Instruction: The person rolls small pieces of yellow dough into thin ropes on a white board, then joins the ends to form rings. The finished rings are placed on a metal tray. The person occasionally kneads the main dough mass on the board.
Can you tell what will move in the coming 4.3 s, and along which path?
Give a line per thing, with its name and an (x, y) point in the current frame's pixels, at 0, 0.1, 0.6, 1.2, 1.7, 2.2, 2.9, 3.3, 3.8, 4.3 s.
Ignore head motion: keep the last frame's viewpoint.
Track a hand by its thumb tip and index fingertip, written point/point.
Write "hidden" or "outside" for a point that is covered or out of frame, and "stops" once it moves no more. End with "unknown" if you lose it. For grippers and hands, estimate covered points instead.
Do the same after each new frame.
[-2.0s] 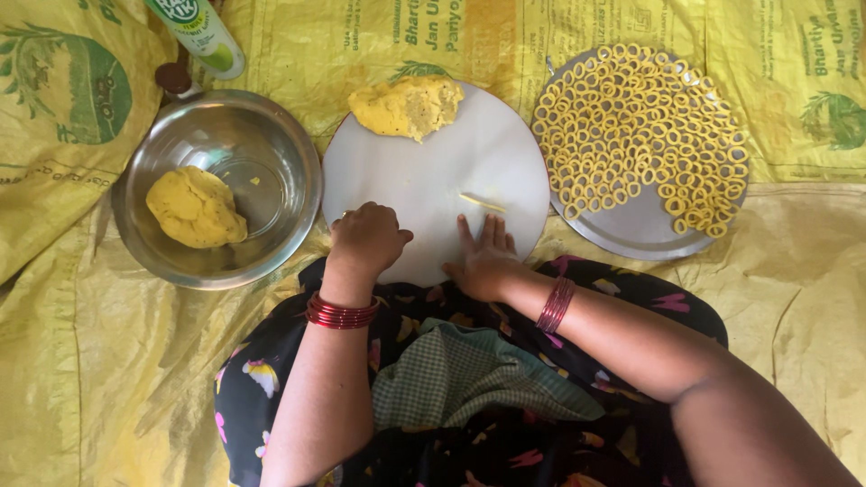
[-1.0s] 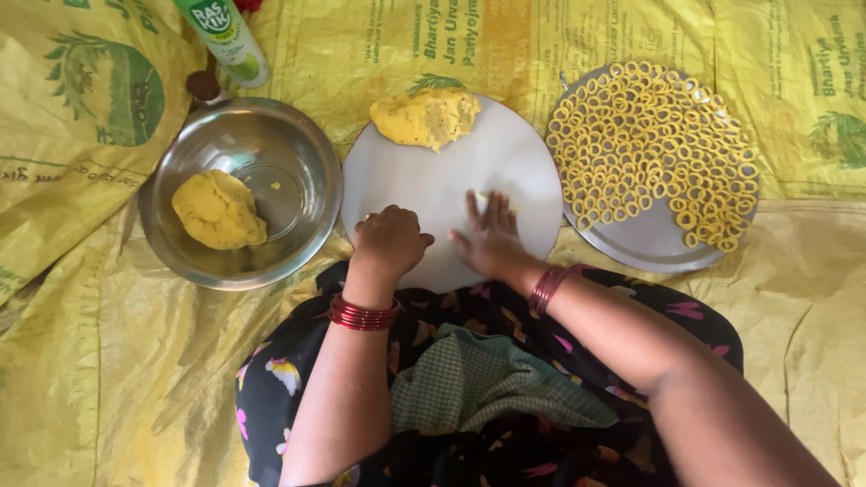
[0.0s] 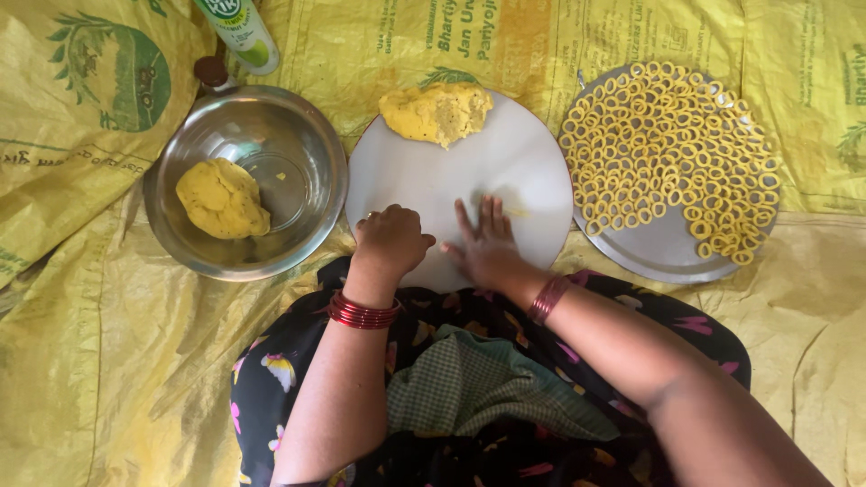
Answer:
small yellow dough piece (rope/ring): (503, 210) (500, 221) (499, 214) (497, 207) (490, 219) (481, 223) (462, 217) (455, 246) (476, 229) (488, 211)
left hand: (433, 241)/(410, 232) (433, 241)/(410, 233) (433, 242)/(411, 233) (433, 242)/(410, 233) (434, 242)/(410, 232) (436, 231)/(412, 228) (439, 233)/(415, 228) (454, 201)/(452, 217) (461, 228)/(470, 251) (469, 244)/(475, 245)
right hand: (444, 244)/(461, 198) (434, 267)/(452, 219) (455, 219)/(475, 174) (457, 229)/(488, 193) (477, 224)/(479, 212) (479, 209)/(485, 198) (459, 220)/(461, 213) (461, 243)/(455, 225) (497, 199)/(493, 185) (502, 194)/(497, 179)

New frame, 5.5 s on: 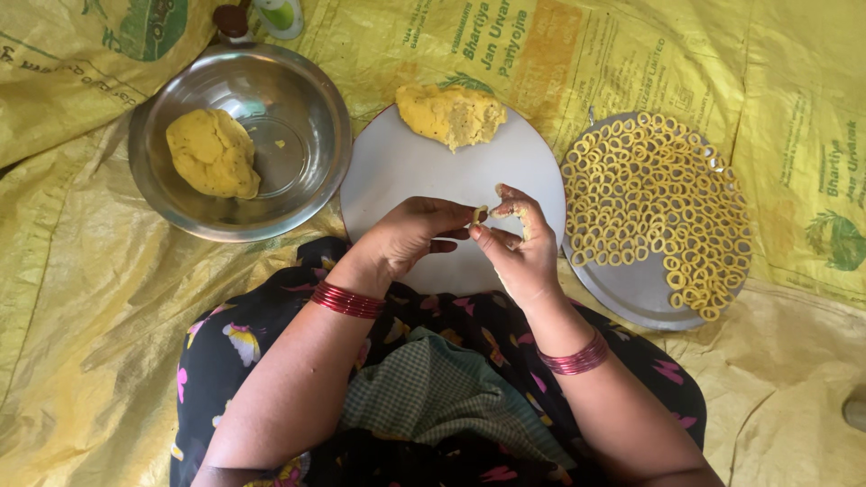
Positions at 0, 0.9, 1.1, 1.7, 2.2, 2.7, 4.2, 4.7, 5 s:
small yellow dough piece (rope/ring): (479, 216) (470, 218) (478, 219) (459, 233) (458, 219) (467, 217) (471, 230) stops
left hand: (468, 215)/(477, 217) (476, 228)/(475, 224) (471, 222)/(477, 223) (473, 208)/(476, 228) (461, 189)/(472, 212) (466, 207)/(463, 210) (464, 218)/(461, 215) (470, 223)/(471, 212) (472, 218)/(473, 223)
right hand: (477, 229)/(495, 213) (510, 215)/(506, 192) (509, 214)/(506, 193) (501, 217)/(502, 194) (501, 217)/(500, 197) (501, 219)/(477, 211) (485, 236)/(485, 199) (490, 227)/(504, 187) (486, 229)/(503, 191)

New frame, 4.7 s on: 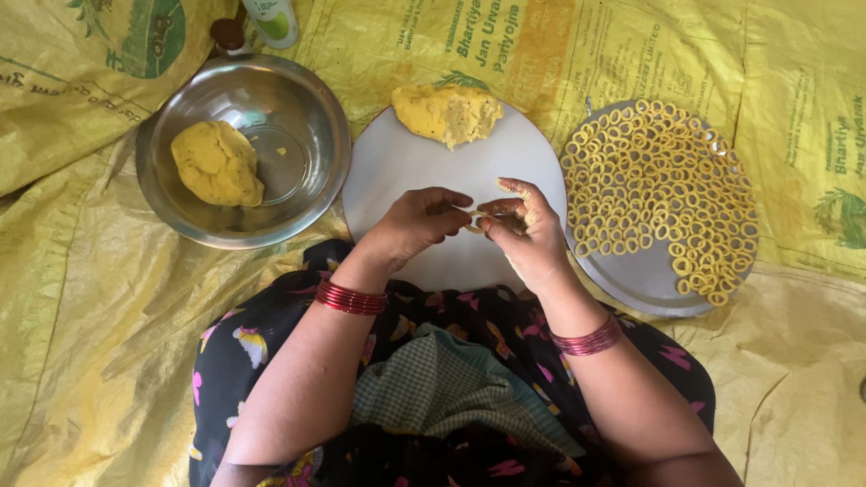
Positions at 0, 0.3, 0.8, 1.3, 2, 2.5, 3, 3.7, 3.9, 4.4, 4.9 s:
small yellow dough piece (rope/ring): (475, 221) (474, 224) (471, 226) (475, 214) (477, 219) (476, 221) (474, 216) (457, 217) (461, 218) (447, 214) (448, 200)
left hand: (465, 219)/(467, 208) (467, 215)/(469, 219) (470, 219)/(468, 226) (463, 205)/(467, 213) (468, 215)/(469, 223) (463, 202)/(468, 221) (469, 217)/(472, 221) (452, 181)/(464, 207) (464, 202)/(468, 208) (453, 187)/(462, 199) (437, 173)/(453, 185)
right hand: (486, 222)/(498, 182) (482, 225)/(497, 185) (480, 223)/(492, 185) (494, 218)/(504, 179) (486, 220)/(502, 181) (496, 217)/(504, 180) (504, 213)/(506, 181) (496, 217)/(490, 193) stops

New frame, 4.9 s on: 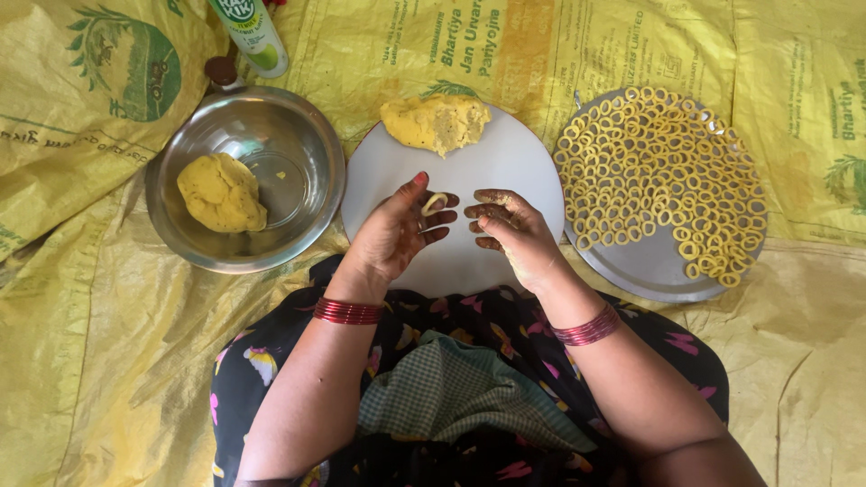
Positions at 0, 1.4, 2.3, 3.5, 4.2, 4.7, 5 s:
small yellow dough piece (rope/ring): (434, 204) (428, 200) (422, 218) (438, 189) (426, 193) (435, 178) (440, 188)
left hand: (419, 180)/(439, 189) (404, 191)/(429, 207) (411, 185)/(451, 186) (415, 198)/(442, 187) (404, 186)/(425, 195) (407, 193)/(439, 176) (428, 202)/(443, 187)

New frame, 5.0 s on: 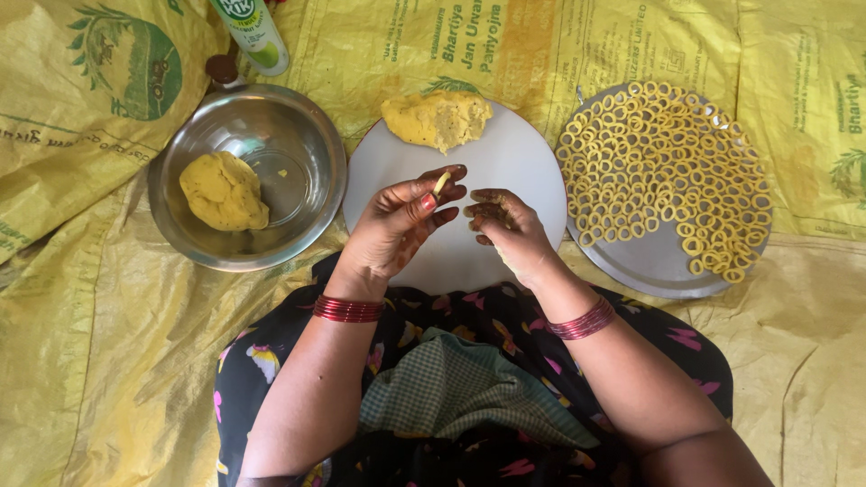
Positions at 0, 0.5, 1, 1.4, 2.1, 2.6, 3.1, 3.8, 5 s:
small yellow dough piece (rope/ring): (441, 184) (437, 183) (437, 174) (428, 193) (431, 197) (432, 184) (433, 180) (462, 242) (452, 239)
left hand: (430, 199)/(444, 183) (400, 176)/(438, 187) (430, 195)/(446, 175) (412, 195)/(442, 198) (406, 186)/(436, 206) (421, 192)/(445, 192) (430, 202)/(459, 171) (461, 260)/(472, 262) (443, 216)/(449, 233)
right hand: (481, 220)/(473, 198) (480, 220)/(473, 199) (479, 221)/(472, 199) (478, 221)/(473, 200) (479, 222)/(471, 202) (478, 223)/(472, 203) (476, 223)/(470, 205) (481, 227)/(467, 201) (469, 237)/(455, 220)

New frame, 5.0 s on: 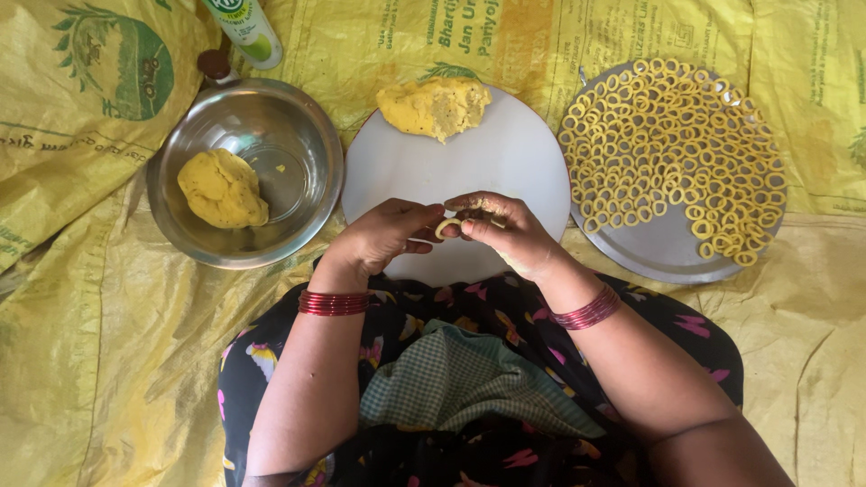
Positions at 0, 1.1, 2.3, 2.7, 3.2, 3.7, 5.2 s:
small yellow dough piece (rope/ring): (448, 229) (449, 224) (457, 215) (456, 215) (457, 215) (500, 193) (695, 199)
left hand: (437, 206)/(445, 223) (448, 207)/(448, 219) (442, 201)/(450, 209) (442, 197)/(447, 214) (442, 200)/(449, 210) (435, 190)/(442, 196) (439, 190)/(446, 191)
right hand: (465, 227)/(450, 209) (463, 219)/(457, 209) (471, 211)/(466, 183) (474, 204)/(472, 178) (470, 210)/(463, 186) (505, 198)/(511, 159) (710, 191)/(701, 194)

